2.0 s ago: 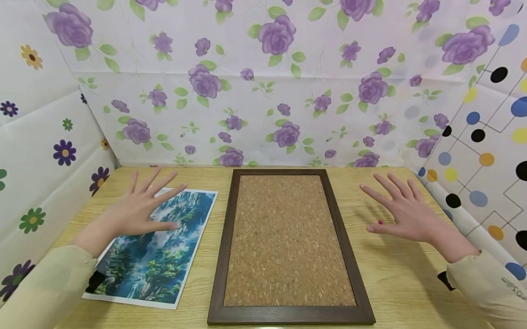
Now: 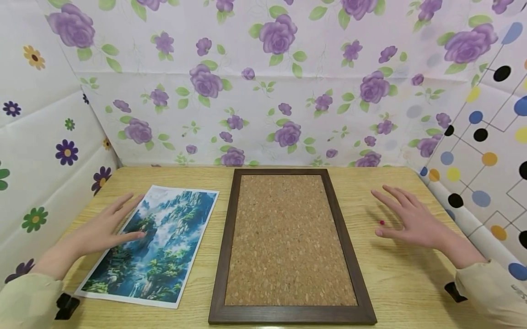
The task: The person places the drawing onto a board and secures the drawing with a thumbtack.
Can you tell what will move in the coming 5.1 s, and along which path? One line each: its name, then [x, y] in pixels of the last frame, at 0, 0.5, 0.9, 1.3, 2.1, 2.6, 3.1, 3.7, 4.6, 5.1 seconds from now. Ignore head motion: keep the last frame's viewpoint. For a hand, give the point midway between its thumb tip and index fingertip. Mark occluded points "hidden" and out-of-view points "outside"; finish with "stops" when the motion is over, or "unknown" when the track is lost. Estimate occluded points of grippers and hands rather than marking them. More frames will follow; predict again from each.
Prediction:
printed landscape drawing: [155, 240] [155, 240] [155, 240] [155, 240] [154, 239] [154, 239] [155, 238] [158, 235] [166, 221] [186, 212]
left hand: [144, 213] [138, 217] [134, 219] [130, 225] [129, 233] [126, 233] [124, 228] [125, 222] [129, 211] [147, 206]
right hand: [369, 211] [369, 214] [371, 217] [371, 219] stops

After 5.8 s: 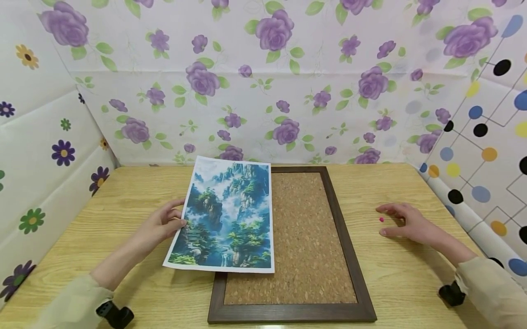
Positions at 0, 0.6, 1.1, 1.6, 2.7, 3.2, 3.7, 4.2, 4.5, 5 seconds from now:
printed landscape drawing: [226, 213] [250, 218] [265, 222] [272, 227] [280, 231] stops
left hand: [186, 208] [208, 214] [222, 217] [227, 219] [237, 221] [238, 225] stops

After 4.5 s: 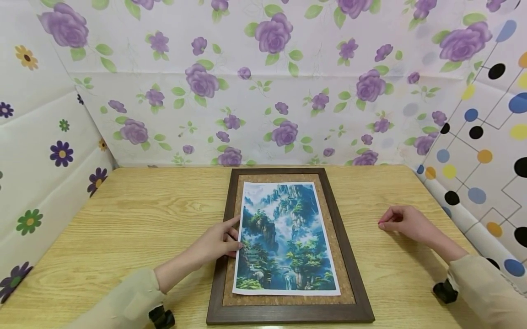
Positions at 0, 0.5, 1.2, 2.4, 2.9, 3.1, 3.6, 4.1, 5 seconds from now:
pink thumbtack: [380, 223] [378, 221] [346, 195] [294, 174] [286, 171] [280, 175] [280, 180] stops
right hand: [374, 223] [371, 219] [340, 195] [291, 175] [282, 172] [277, 175] [276, 180] stops

